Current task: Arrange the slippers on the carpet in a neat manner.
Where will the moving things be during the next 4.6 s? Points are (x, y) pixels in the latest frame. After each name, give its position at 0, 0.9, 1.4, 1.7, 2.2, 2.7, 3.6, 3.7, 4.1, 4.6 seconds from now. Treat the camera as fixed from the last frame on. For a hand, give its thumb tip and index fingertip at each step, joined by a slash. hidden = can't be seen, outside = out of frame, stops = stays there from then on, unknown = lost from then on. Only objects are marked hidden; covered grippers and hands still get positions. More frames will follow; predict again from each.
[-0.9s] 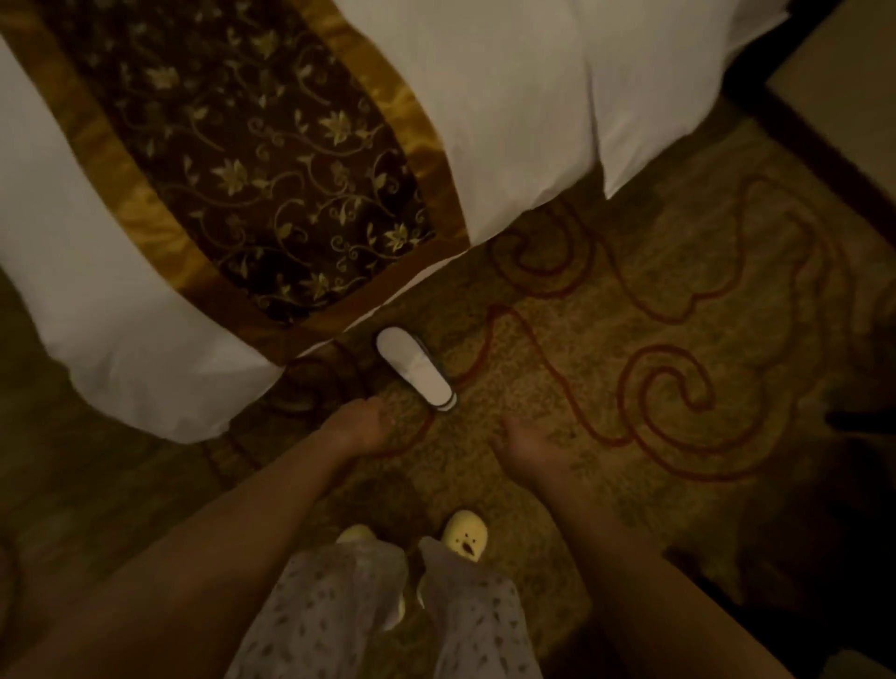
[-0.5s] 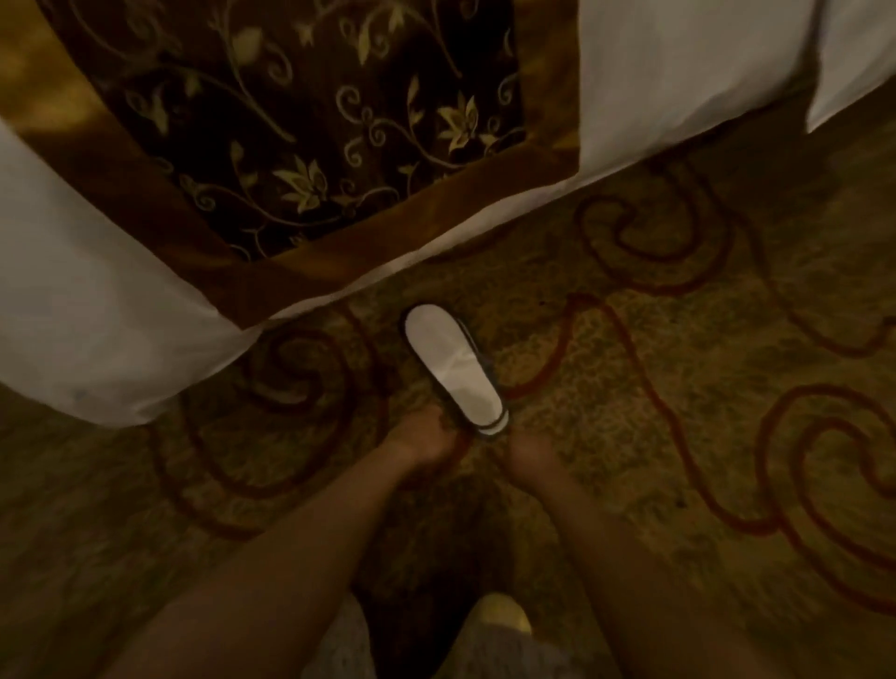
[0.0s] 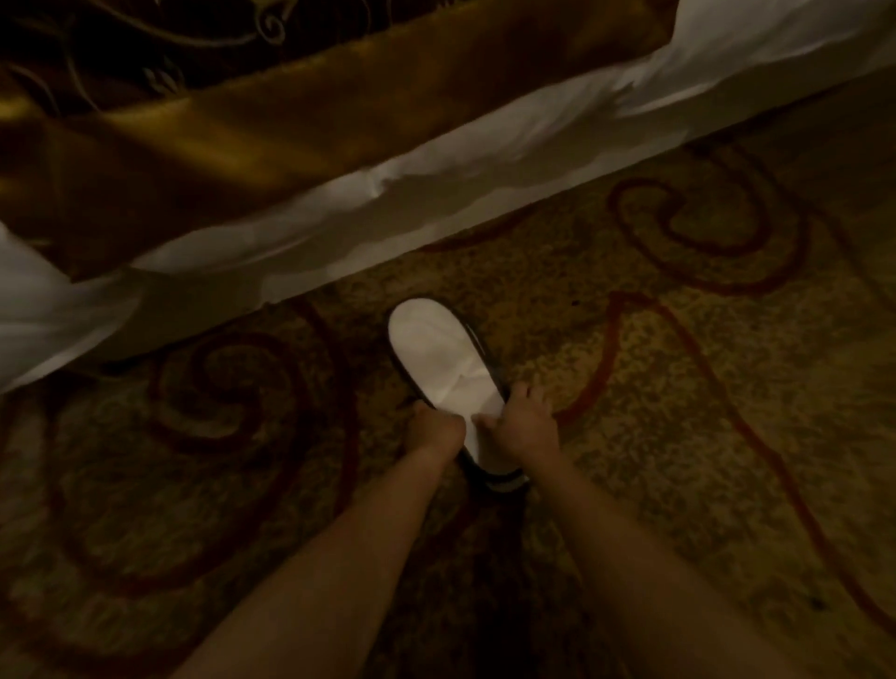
white slipper with dark trim: (452, 382) (503, 370) (489, 370) (489, 370) (489, 370) (489, 370) (458, 423) (466, 427) (495, 394) (503, 410)
white slipper with dark trim: (504, 482) (417, 414) (393, 380) (355, 406) (408, 437) (393, 461) (405, 494) stops
left hand: (457, 416)/(431, 405) (391, 415)/(386, 406) (329, 382)/(365, 394) (329, 405)/(360, 408) (403, 452)/(381, 431) (394, 477)/(355, 447) (422, 375)/(408, 340) (429, 391)/(422, 372) (452, 406)/(444, 399) (487, 468)/(504, 460)
right hand: (473, 409)/(515, 388) (533, 387)/(555, 369) (428, 388)/(430, 378) (442, 390)/(420, 390) (429, 402)/(436, 396) (419, 423)/(426, 413) (503, 459)/(490, 367) (523, 447)/(497, 362) (512, 380)/(532, 367) (479, 416)/(538, 359)

